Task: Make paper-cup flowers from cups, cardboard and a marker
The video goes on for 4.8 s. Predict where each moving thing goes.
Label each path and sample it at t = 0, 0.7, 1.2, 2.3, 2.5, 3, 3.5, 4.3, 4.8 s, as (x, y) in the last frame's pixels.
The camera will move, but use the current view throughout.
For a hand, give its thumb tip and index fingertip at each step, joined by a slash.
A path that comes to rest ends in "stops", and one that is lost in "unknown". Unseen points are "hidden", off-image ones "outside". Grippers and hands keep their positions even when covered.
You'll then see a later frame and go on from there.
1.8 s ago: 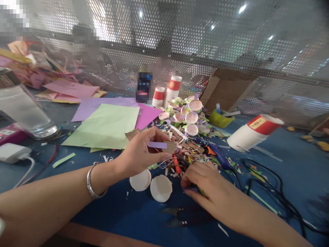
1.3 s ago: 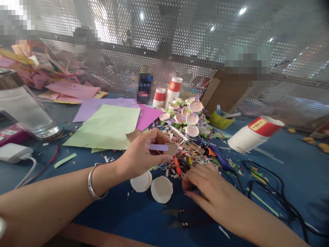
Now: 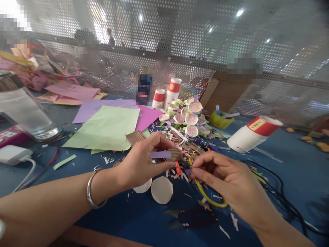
cardboard piece with purple paper strip: (167, 155) (171, 167) (172, 168) (173, 170) (173, 169) (174, 160) (172, 165) (173, 168) (172, 171)
small purple paper strip: (189, 171) (187, 165) (188, 167) hidden hidden (193, 164) (190, 173) (191, 172) (190, 176)
left hand: (178, 164)/(172, 152) (182, 176)/(178, 165) (183, 178)/(179, 166) (184, 178)/(180, 168) (184, 179)/(180, 168) (182, 174)/(180, 156) (176, 185)/(179, 153) (154, 195)/(169, 169) (160, 195)/(171, 163)
right hand: (190, 170)/(192, 171) (190, 162)/(191, 164) (191, 163)/(192, 166) (188, 166)/(197, 168) (189, 164)/(195, 165) (190, 169)/(191, 154) (182, 174)/(181, 162) (185, 176)/(186, 169) (184, 180)/(186, 174)

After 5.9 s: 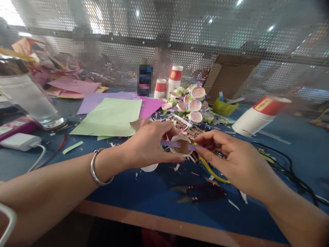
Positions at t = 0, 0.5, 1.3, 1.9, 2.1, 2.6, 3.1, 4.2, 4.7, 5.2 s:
cardboard piece with purple paper strip: (178, 145) (177, 142) (167, 124) (166, 122) (165, 121) (165, 121) (164, 119) (167, 136) stops
small purple paper strip: (192, 148) (193, 148) (180, 127) (179, 125) (179, 124) (178, 124) (177, 122) hidden hidden hidden
white paper cup bottom: (180, 145) (180, 147) (168, 130) (166, 130) (164, 128) (164, 128) (162, 127) hidden hidden hidden
white paper cup bottom: (149, 167) (149, 167) (149, 162) (151, 150) (154, 150) (166, 158) (167, 154) (181, 140) stops
left hand: (185, 159)/(178, 144) (185, 159)/(176, 141) (174, 136)/(165, 122) (173, 134)/(165, 121) (172, 133)/(164, 120) (172, 133)/(164, 121) (171, 131)/(163, 118) (180, 153)/(180, 135) (183, 155)/(176, 135) (183, 156)/(178, 135)
right hand: (194, 148)/(193, 144) (197, 144)/(198, 141) (163, 167)/(158, 168) (168, 160)/(161, 159) (164, 158)/(159, 159) (174, 155)/(176, 160) (173, 151)/(170, 144) (182, 147)/(182, 130) stops

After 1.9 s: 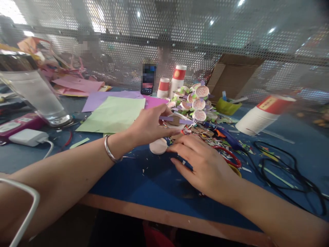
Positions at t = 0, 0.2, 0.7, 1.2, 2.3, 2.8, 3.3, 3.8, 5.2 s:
cardboard piece with purple paper strip: (172, 119) (172, 118) (171, 118) (171, 116) (174, 132) (175, 134) (175, 134) (177, 131) hidden
white paper cup bottom: (158, 145) (160, 146) (174, 153) (173, 150) (189, 136) (190, 136) (189, 137) (191, 136) (182, 139)
left hand: (179, 131)/(171, 118) (178, 130)/(170, 118) (178, 130)/(170, 118) (178, 127)/(169, 115) (187, 149)/(187, 132) (190, 151)/(182, 132) (191, 152)/(184, 132) (193, 144)/(189, 132) (190, 137)/(187, 133)
right hand: (175, 156)/(168, 155) (170, 154)/(165, 155) (182, 151)/(183, 157) (179, 147)/(176, 141) (189, 143)/(189, 127) (190, 144)/(190, 128) (189, 146)/(190, 129) (189, 144)/(189, 130) (190, 147)/(187, 140)

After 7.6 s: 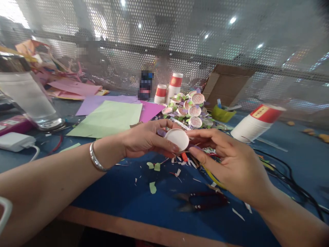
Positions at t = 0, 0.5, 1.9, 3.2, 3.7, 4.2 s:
cardboard piece with purple paper strip: (162, 132) (163, 135) (170, 145) hidden (180, 135) (183, 131)
white paper cup bottom: (177, 140) (179, 141) (184, 147) (183, 152) (189, 145) (190, 142)
left hand: (182, 152)/(182, 133) (183, 154)/(183, 133) (187, 160)/(188, 139) (177, 161)/(191, 140) (191, 155)/(187, 132) (194, 149)/(180, 149)
right hand: (191, 149)/(186, 136) (195, 144)/(192, 137) (197, 144)/(189, 142) (194, 147)/(192, 147) (193, 144)/(195, 139) (194, 143)/(197, 135)

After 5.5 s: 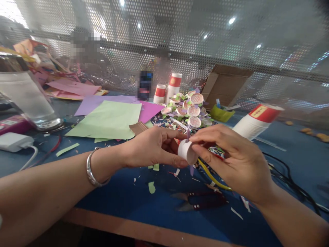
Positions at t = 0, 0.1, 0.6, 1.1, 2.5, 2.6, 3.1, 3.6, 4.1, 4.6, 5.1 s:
cardboard piece with purple paper strip: (189, 132) (187, 137) (186, 140) (188, 138) (190, 138) (191, 137) (180, 132) (170, 128) (162, 125) (164, 121) (166, 121)
small purple paper strip: (192, 169) (189, 167) hidden hidden hidden hidden hidden (196, 147) (190, 146) (184, 146) (185, 147)
white paper cup bottom: (182, 150) (183, 148) (182, 146) (183, 143) (186, 142) (187, 142) (189, 137) (181, 133) (175, 132) (174, 132) (177, 134)
white paper cup bottom: (191, 152) (189, 151) (189, 148) (191, 140) (193, 142) (195, 141) (194, 137) (180, 139) (175, 140) (176, 139) (177, 139)
left hand: (189, 168)/(194, 143) (191, 166)/(192, 145) (192, 161)/(186, 141) (189, 155)/(188, 139) (187, 148)/(186, 134) (188, 148)/(186, 133) (184, 136)/(188, 126) (180, 129)/(186, 129) (182, 138)/(184, 137) (185, 136)/(185, 135) (192, 135)/(187, 141)
right hand: (196, 147)/(191, 143) (193, 150)/(189, 143) (189, 149)/(186, 141) (190, 148)/(192, 136) (194, 149)/(197, 148) (194, 148)/(199, 147) (201, 136)/(203, 139) (193, 137)/(194, 139) (191, 138)/(191, 148) (184, 148)/(190, 162) (185, 148)/(192, 163)

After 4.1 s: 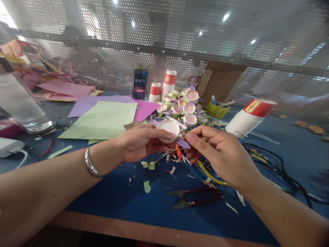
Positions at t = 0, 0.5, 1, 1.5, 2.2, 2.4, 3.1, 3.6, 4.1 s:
cardboard piece with purple paper strip: (155, 123) (157, 119) (158, 119) (160, 122) (169, 139) (168, 135) (171, 124) (170, 127) (165, 129)
small purple paper strip: (183, 143) (177, 143) (178, 145) hidden hidden hidden (182, 155) (180, 156) (188, 151)
white paper cup bottom: (168, 130) (168, 130) (169, 132) (170, 129) (172, 138) (173, 136) (177, 133) (175, 138) (175, 138)
white paper cup bottom: (168, 138) (169, 137) (170, 137) (171, 136) (172, 144) (173, 142) (177, 139) (175, 143) (175, 142)
left hand: (175, 136)/(177, 135) (178, 133)/(178, 133) (184, 133)/(180, 138) (184, 139)/(180, 144) (181, 148)/(179, 148) (182, 150)/(177, 150) (190, 147)/(184, 145) (181, 134)/(174, 145) (184, 147)/(175, 141)
right hand: (184, 135)/(185, 145) (177, 146)/(184, 159) (178, 146)/(186, 161) (179, 148)/(178, 154) (184, 146)/(181, 142) (185, 144)/(183, 141) (183, 141)/(186, 147) stops

